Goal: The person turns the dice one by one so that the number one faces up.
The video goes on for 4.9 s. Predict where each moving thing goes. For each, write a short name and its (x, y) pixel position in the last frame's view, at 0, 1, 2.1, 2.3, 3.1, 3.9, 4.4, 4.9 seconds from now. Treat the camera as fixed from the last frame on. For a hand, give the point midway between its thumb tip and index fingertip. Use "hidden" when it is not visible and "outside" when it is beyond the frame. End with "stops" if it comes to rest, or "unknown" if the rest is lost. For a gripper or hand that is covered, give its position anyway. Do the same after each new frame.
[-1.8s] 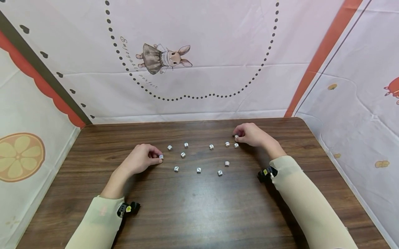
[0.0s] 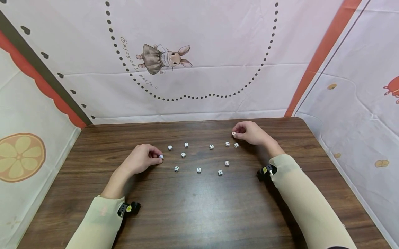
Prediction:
right hand: (232, 134) (232, 134) (234, 143) (233, 144) stops

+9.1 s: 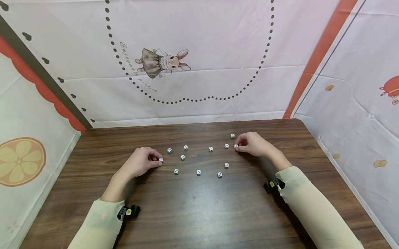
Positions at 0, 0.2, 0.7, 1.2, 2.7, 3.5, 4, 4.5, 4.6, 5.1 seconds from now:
right hand: (234, 149) (235, 149) (233, 148) (232, 148) (235, 145) (234, 144) (227, 143) (223, 146) stops

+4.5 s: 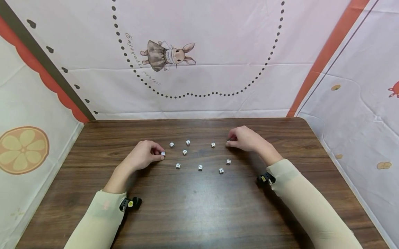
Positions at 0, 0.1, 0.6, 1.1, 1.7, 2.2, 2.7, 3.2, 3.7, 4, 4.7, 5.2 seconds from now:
small white die: (228, 144) (227, 144) (226, 142) (222, 140) stops
right hand: (226, 143) (226, 144) (223, 142) (220, 141) stops

